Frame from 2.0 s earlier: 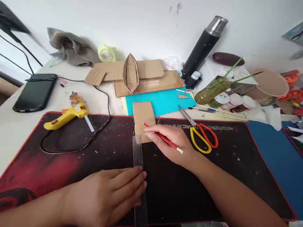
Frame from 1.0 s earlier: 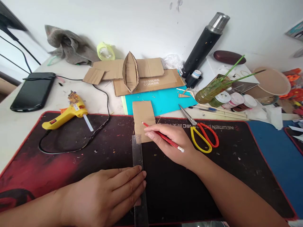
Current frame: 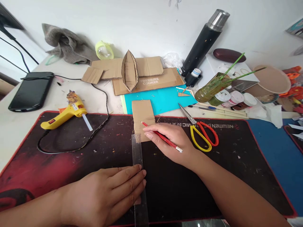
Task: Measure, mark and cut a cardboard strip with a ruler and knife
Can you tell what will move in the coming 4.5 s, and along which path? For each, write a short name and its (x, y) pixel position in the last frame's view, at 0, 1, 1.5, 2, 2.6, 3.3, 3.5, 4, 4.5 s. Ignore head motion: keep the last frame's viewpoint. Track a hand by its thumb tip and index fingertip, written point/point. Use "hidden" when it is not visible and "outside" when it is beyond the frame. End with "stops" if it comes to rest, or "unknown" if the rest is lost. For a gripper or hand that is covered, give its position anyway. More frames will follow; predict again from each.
red pencil: (162, 137) (165, 136) (180, 125) (175, 124) (173, 128) (178, 122) stops
clear plastic ruler: (139, 177) (139, 177) (139, 176) (139, 176) (138, 176) (142, 176) (146, 177) (155, 176) (154, 174)
left hand: (135, 200)/(145, 186) (136, 201)/(146, 185) (136, 201)/(146, 185) (135, 201)/(146, 185) (136, 201)/(146, 185) (138, 201)/(148, 185) (143, 201)/(153, 185) (155, 199)/(162, 183) (155, 198)/(163, 183)
right hand: (148, 134)/(142, 134) (149, 132)/(143, 132) (162, 116)/(160, 132) (159, 113)/(156, 129) (157, 118)/(155, 135) (164, 111)/(162, 131) stops

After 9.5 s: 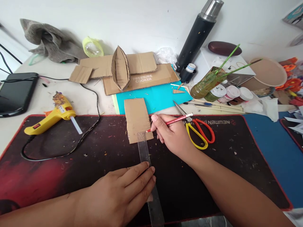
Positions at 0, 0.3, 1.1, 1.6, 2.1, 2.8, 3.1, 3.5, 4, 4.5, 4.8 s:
red pencil: (169, 122) (169, 122) (169, 123) (170, 123) (170, 123) (171, 123) (171, 125) (163, 133) (159, 135) stops
clear plastic ruler: (147, 175) (147, 175) (147, 174) (147, 174) (147, 174) (147, 175) (146, 178) stops
left hand: (148, 200)/(156, 182) (148, 199)/(156, 182) (148, 199)/(156, 182) (148, 200)/(156, 181) (147, 200)/(156, 181) (148, 199)/(156, 181) (144, 209)/(155, 190) (148, 215)/(155, 197) (147, 209)/(155, 194) stops
right hand: (152, 113)/(152, 131) (152, 113)/(152, 131) (151, 115)/(152, 131) (152, 115)/(153, 131) (152, 114)/(153, 131) (153, 113)/(153, 130) (153, 115)/(152, 132) (143, 125)/(142, 139) (139, 129)/(139, 141) stops

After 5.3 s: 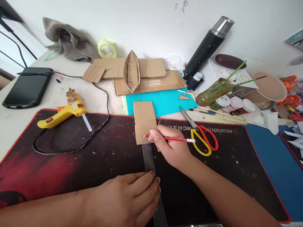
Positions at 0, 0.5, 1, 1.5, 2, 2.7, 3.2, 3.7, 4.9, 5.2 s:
red pencil: (169, 138) (168, 140) (168, 140) (167, 140) (167, 141) (180, 129) (180, 125) (177, 126) (175, 126) (174, 126)
clear plastic ruler: (151, 181) (152, 181) (152, 181) (151, 181) (151, 181) (152, 180) (152, 183) (153, 188) stops
left hand: (154, 209)/(161, 194) (153, 209)/(160, 194) (153, 209)/(160, 194) (153, 209)/(160, 193) (154, 208)/(160, 194) (154, 206)/(160, 192) (157, 210)/(163, 195) (157, 222)/(162, 206) (156, 217)/(162, 203) (156, 217)/(161, 204)
right hand: (152, 130)/(150, 143) (149, 133)/(148, 145) (150, 133)/(150, 146) (149, 133)/(148, 146) (147, 134)/(148, 147) (167, 117)/(160, 131) (170, 113)/(164, 130) (167, 116)/(162, 133) (163, 115)/(161, 134) (162, 116)/(160, 134)

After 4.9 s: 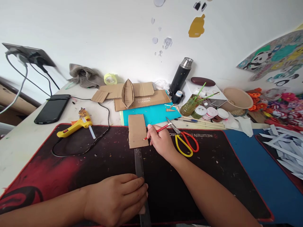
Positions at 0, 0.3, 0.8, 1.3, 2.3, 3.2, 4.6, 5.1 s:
red pencil: (158, 131) (158, 131) (158, 131) (158, 131) (157, 132) (157, 132) (165, 126) (164, 126)
clear plastic ruler: (141, 183) (141, 183) (140, 183) (141, 183) (141, 183) (141, 183) (124, 169) (121, 171)
left hand: (143, 207)/(148, 196) (143, 207)/(148, 197) (143, 207)/(148, 196) (143, 207)/(148, 196) (143, 206)/(148, 196) (145, 206)/(149, 195) (132, 184)/(144, 173) unknown
right hand: (147, 123)/(148, 138) (147, 123)/(148, 138) (147, 123)/(148, 138) (147, 123)/(148, 139) (147, 124)/(148, 138) (146, 125)/(148, 139) (156, 117)/(154, 130) (157, 116)/(156, 129)

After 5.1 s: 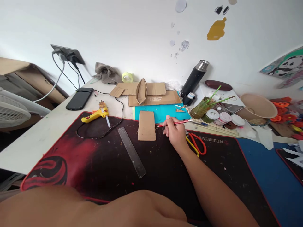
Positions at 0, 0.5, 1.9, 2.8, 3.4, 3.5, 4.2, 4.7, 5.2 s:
red pencil: (172, 124) (171, 124) (165, 122) (165, 122) (164, 122) (164, 122) (164, 122) (164, 119) (164, 118)
small rectangular cardboard piece: (147, 125) (147, 125) (142, 112) (151, 113) (151, 113) (151, 114) (151, 115) (148, 118) (147, 117)
right hand: (167, 113)/(164, 126) (164, 116)/(161, 124) (157, 121)/(155, 123) (158, 120)/(158, 122) (156, 121)/(158, 125) (156, 120)/(158, 125) (157, 120)/(158, 126) (155, 123)/(155, 129) (156, 121)/(155, 128)

